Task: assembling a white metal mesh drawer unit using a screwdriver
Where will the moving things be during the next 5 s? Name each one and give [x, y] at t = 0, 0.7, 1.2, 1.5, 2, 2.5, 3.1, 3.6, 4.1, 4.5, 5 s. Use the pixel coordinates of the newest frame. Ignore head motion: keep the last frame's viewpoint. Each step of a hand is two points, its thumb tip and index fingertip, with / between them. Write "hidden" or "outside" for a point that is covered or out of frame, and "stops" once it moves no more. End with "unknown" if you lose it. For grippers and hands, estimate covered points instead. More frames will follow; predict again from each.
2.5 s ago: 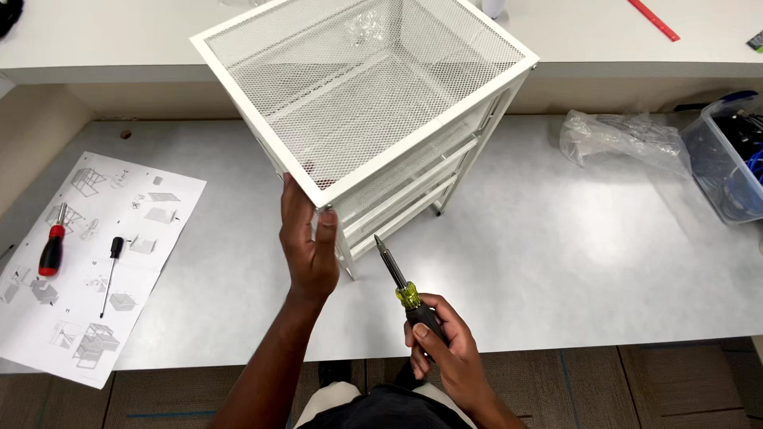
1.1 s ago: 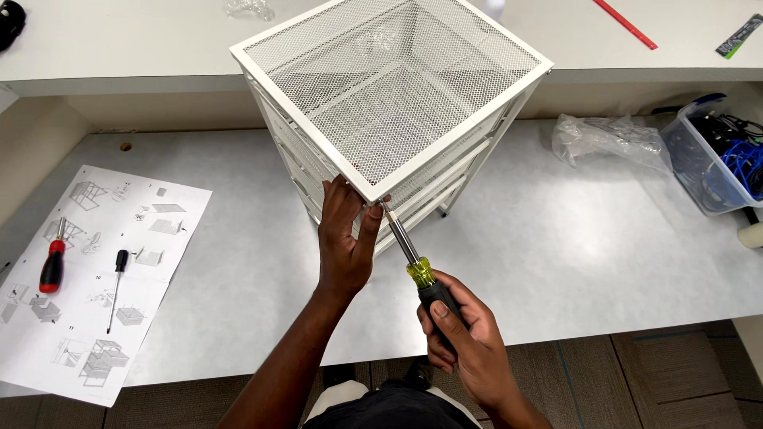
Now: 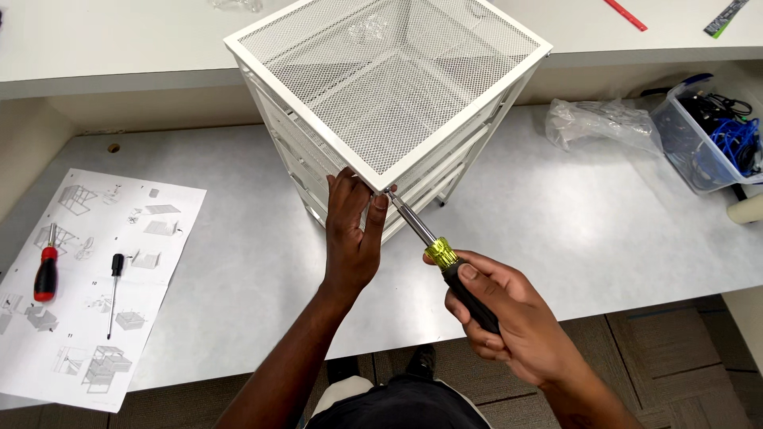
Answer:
white mesh drawer unit: [384, 119] [375, 113] [366, 119] [367, 119] [369, 116] stops
left hand: [381, 197]/[398, 188] [379, 198]/[398, 189] [378, 200]/[394, 193] [379, 199]/[396, 193] [381, 199]/[387, 200] [381, 203]/[379, 211] [387, 202]/[388, 194] [390, 207]/[389, 196] stops
right hand: [463, 269]/[424, 260] [454, 278]/[459, 230] [480, 261]/[447, 250] [466, 263]/[436, 260] [433, 282]/[450, 244] [462, 290]/[451, 251] [466, 263]/[422, 270] [442, 281]/[456, 246] [480, 277]/[454, 253] [467, 276]/[454, 252] [448, 288]/[465, 249]

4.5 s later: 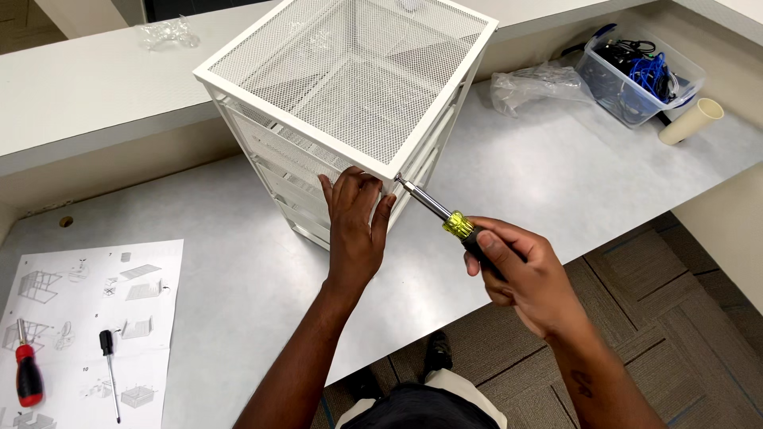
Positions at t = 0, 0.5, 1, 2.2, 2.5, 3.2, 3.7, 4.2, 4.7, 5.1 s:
left hand: [393, 195]/[387, 191] [394, 196]/[388, 191] [394, 196]/[389, 188] [394, 196]/[389, 189] [394, 196]/[389, 187] [390, 198]/[392, 177] [390, 199]/[385, 197] [391, 199]/[387, 194] [389, 197]/[390, 176] [390, 198]/[390, 177]
right hand: [483, 235]/[462, 220] [472, 249]/[475, 211] [487, 236]/[449, 234] [505, 236]/[464, 212] [499, 216]/[483, 252] [509, 234]/[473, 210] [498, 225]/[455, 237] [469, 258]/[472, 226] [488, 232]/[463, 221] [490, 228]/[459, 235]

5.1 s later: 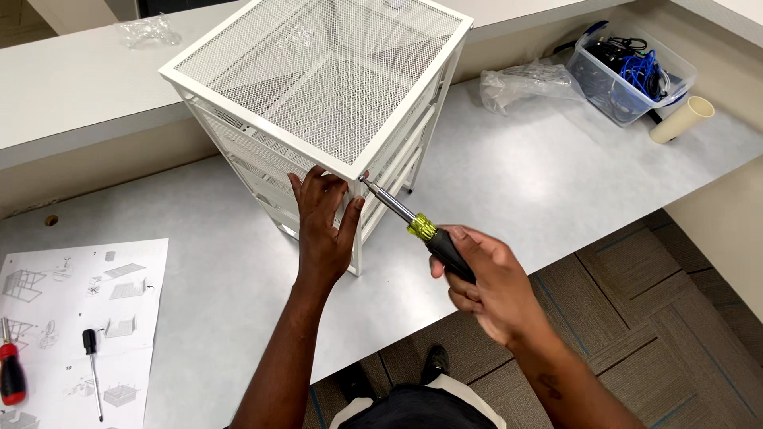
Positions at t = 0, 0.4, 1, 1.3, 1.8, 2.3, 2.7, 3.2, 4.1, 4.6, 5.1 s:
black and yellow screwdriver: [422, 229] [428, 222] [419, 236] [424, 227] [424, 233] [425, 229] [428, 225] [427, 232] [429, 228] [414, 268] [341, 326]
small silver screw: [362, 179] [361, 179] [362, 178] [363, 178] [366, 180] [363, 178] [363, 180] [362, 179] [360, 182] [362, 239] [268, 329]
left hand: [358, 198]/[359, 177] [358, 197]/[359, 176] [357, 199]/[353, 197] [358, 199]/[354, 195] [422, 249]/[418, 238] [421, 238]/[430, 216] [369, 199]/[378, 186] [361, 187]/[368, 175] [363, 186]/[366, 184] [374, 234]/[375, 235] [251, 327]/[259, 328]
right hand: [454, 229]/[425, 236] [438, 252]/[456, 210] [460, 228]/[425, 237] [439, 247]/[437, 227] [430, 257]/[445, 228] [487, 247]/[440, 249] [450, 267]/[456, 237] [455, 262]/[467, 232] [449, 260]/[456, 231] [430, 288]/[431, 262] [358, 336]/[355, 321]

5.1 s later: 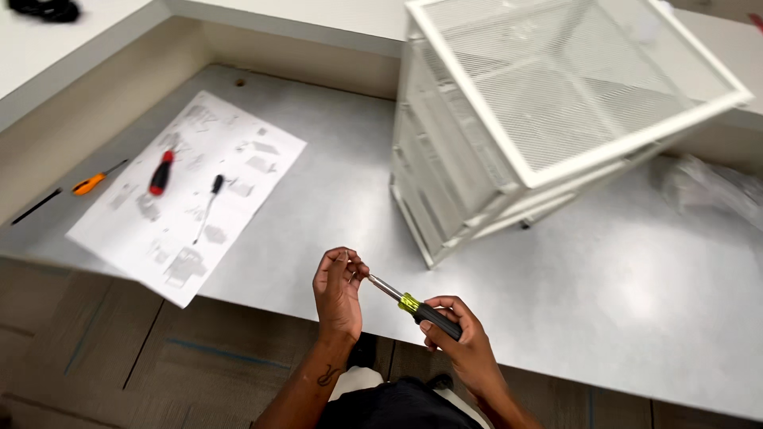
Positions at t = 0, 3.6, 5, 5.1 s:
black and yellow screwdriver: [411, 305] hidden [576, 336] [586, 339]
white mesh drawer unit: [536, 119] [574, 108] [519, 155] [540, 158]
left hand: [344, 255]/[348, 259] [509, 223]/[479, 184] [397, 223]/[378, 194] [404, 232]/[376, 203]

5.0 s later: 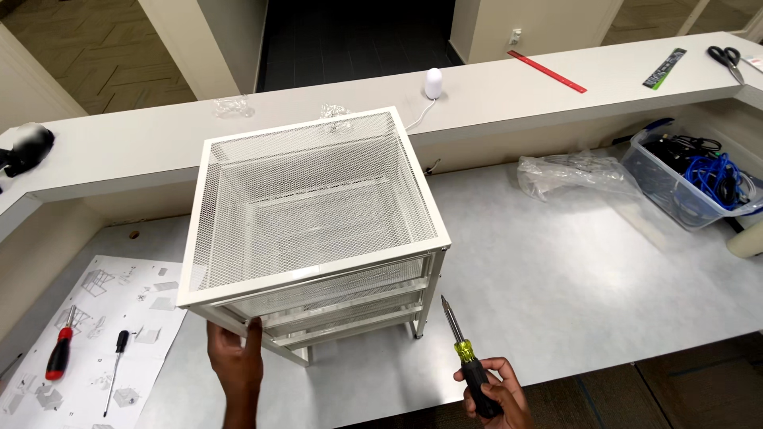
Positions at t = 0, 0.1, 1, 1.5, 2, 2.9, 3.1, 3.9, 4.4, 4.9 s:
black and yellow screwdriver: [466, 353] [470, 352] [493, 325] [490, 326] [490, 328] [490, 326] [488, 324] [496, 319] [487, 327] [485, 322]
left hand: [257, 322]/[233, 303] [258, 329]/[221, 314] [442, 290]/[428, 256] [452, 261]/[464, 239] [459, 266]/[467, 240] [458, 267]/[468, 245] [460, 267]/[468, 246] [470, 267]/[469, 246] [465, 268]/[468, 248] [464, 267]/[469, 246]
right hand: [483, 384]/[479, 371] [487, 384]/[482, 371] [510, 364]/[509, 335] [506, 367]/[505, 332] [505, 368]/[504, 335] [508, 366]/[494, 336] [525, 349]/[480, 332] [514, 360]/[501, 308] [493, 374]/[488, 322] [488, 370]/[488, 316]

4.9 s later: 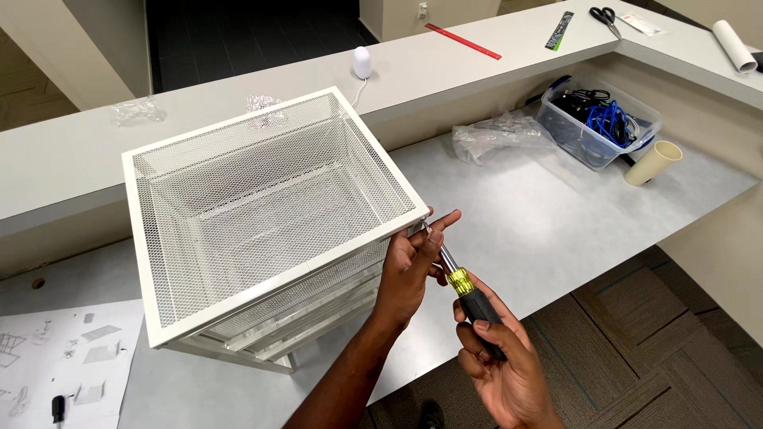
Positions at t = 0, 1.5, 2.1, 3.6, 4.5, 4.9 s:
black and yellow screwdriver: [461, 282] [461, 279] [467, 271] [464, 260] [465, 256] [471, 250]
white mesh drawer unit: [271, 231] [272, 228] [270, 225] [271, 220] stops
small silver screw: [424, 222] [427, 217] [427, 212] [428, 202] [429, 198] [428, 195]
left hand: [435, 234]/[433, 214] [445, 232]/[438, 214] [445, 224]/[435, 201] [446, 218]/[435, 198] [449, 216]/[439, 191] [449, 211]/[438, 187]
right hand: [474, 325]/[462, 277] [473, 307]/[462, 289] [511, 298]/[460, 288] [493, 295]/[475, 268] [493, 285]/[472, 263] [477, 291]/[491, 250]

